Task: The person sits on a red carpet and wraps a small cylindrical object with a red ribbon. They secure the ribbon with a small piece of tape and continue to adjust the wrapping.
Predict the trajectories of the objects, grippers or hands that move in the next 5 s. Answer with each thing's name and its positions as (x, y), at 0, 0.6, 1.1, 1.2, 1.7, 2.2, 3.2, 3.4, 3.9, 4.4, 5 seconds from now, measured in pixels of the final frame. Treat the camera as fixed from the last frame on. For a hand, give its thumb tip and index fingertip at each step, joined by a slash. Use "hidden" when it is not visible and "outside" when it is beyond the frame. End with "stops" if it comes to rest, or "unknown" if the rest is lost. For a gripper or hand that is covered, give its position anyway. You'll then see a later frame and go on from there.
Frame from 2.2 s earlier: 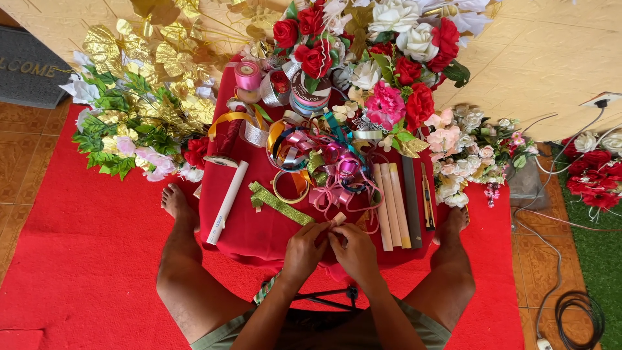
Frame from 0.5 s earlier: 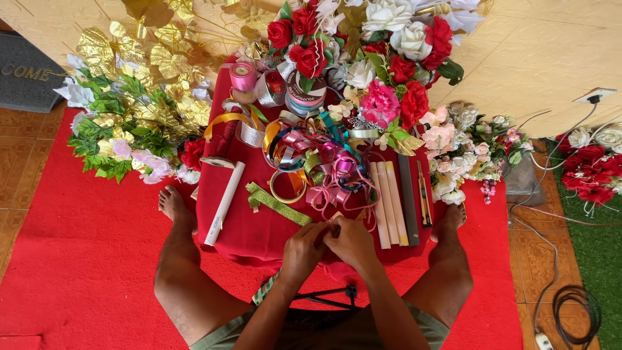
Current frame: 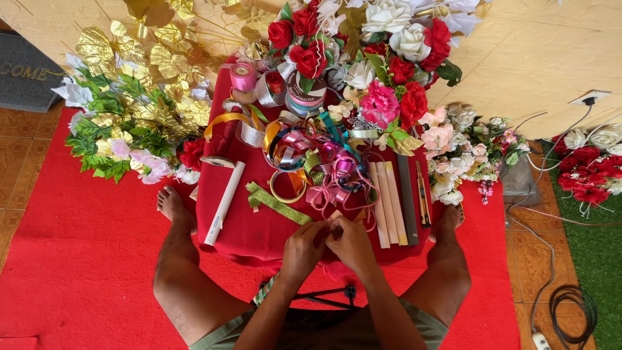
left hand: (325, 238)/(329, 225) (328, 238)/(330, 224) (328, 237)/(328, 221) (327, 237)/(327, 221) (329, 237)/(326, 220) (323, 223)/(324, 220) (317, 222)/(319, 220) (317, 222)/(319, 220) (316, 220)/(318, 218) stops
right hand: (330, 236)/(329, 232) (331, 235)/(329, 230) (331, 238)/(328, 232) (331, 238)/(329, 233) (333, 237)/(331, 232) (331, 239)/(333, 235) (326, 238)/(330, 234) (324, 236)/(328, 237) (330, 235)/(329, 245) (333, 238)/(334, 246) (333, 241)/(334, 248)

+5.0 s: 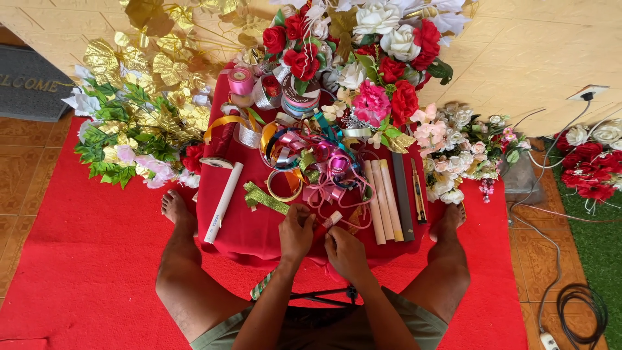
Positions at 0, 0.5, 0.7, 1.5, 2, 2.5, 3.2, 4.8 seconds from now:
tube wrapped in green and red ribbon: (295, 256) (294, 255) (293, 254) (293, 255) (277, 259) (293, 194) (287, 206) (289, 206)
left hand: (313, 216)/(309, 213) (318, 218)/(314, 214) (319, 219)/(316, 212) (292, 262)/(302, 251) (281, 264)/(303, 251) (283, 231)/(257, 214) (294, 220)/(296, 219) (288, 216)/(299, 217)
right hand: (329, 237)/(329, 244) (328, 237)/(330, 243) (327, 237)/(329, 243) (322, 247)/(328, 249) (334, 259)/(331, 228) (321, 238)/(321, 222) (311, 235)/(303, 230) outside/(389, 344)

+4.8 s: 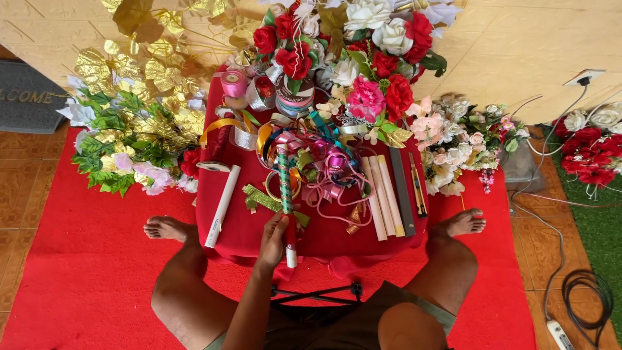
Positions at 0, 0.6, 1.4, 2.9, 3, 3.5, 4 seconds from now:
tube wrapped in green and red ribbon: (287, 206) (279, 207) (276, 210) (278, 212) (276, 214) (278, 216) (274, 228)
left hand: (286, 217)/(297, 217) (292, 220)/(297, 211) (293, 221)/(296, 206) (297, 226)/(299, 206) (297, 226)/(299, 206) (294, 234)/(291, 211) (301, 251)/(294, 242)
right hand: outside/(385, 343) (316, 235)/(317, 225) (317, 234)/(318, 226) (321, 230)/(320, 224) (323, 229)/(321, 222) (321, 244)/(323, 229) (317, 247)/(316, 235)

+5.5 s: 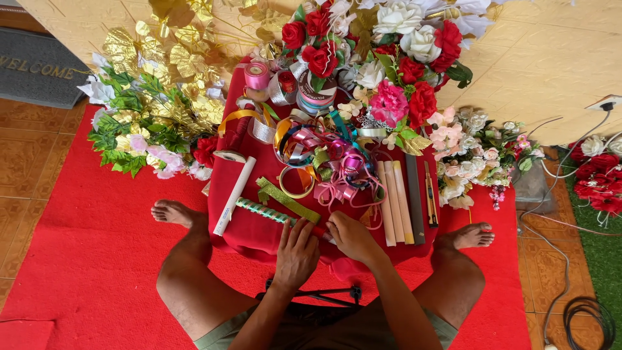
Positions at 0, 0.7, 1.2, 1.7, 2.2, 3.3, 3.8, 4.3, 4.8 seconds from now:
tube wrapped in green and red ribbon: (288, 222) (289, 221) (290, 218) (290, 218) (293, 218) (294, 241) (276, 191) (303, 149) (299, 161)
short green glitter ribbon piece: hidden hidden hidden hidden hidden hidden hidden (387, 184) (373, 184)
left hand: (314, 241)/(315, 239) (314, 240)/(316, 238) (320, 258)/(315, 255) unknown
right hand: (329, 225)/(334, 231) (328, 225)/(333, 229) (343, 242)/(345, 236) (334, 247)/(339, 231) (339, 247)/(342, 234) (342, 293)/(351, 269) (376, 207)/(382, 197) (394, 183)/(395, 185) (375, 185)/(382, 187)

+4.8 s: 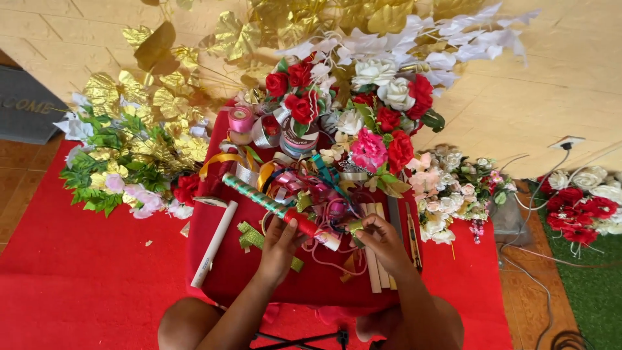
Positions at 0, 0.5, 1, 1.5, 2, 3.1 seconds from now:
tube wrapped in green and red ribbon: (281, 211) (276, 215) (288, 225) (277, 250) (278, 258) (272, 258)
short green glitter ribbon piece: (356, 232) (347, 218) (359, 219) (344, 226) (349, 226) (333, 243)
left hand: (294, 222)/(294, 221) (300, 226)/(302, 209) (320, 258)/(320, 250) (309, 245)/(310, 229) (310, 254)/(309, 232) (313, 247)/(310, 233)
right hand: (358, 233)/(365, 235) (349, 225)/(347, 219) (354, 228)/(357, 218) (340, 235)/(341, 224) (357, 230)/(354, 226) (333, 240)/(331, 227)

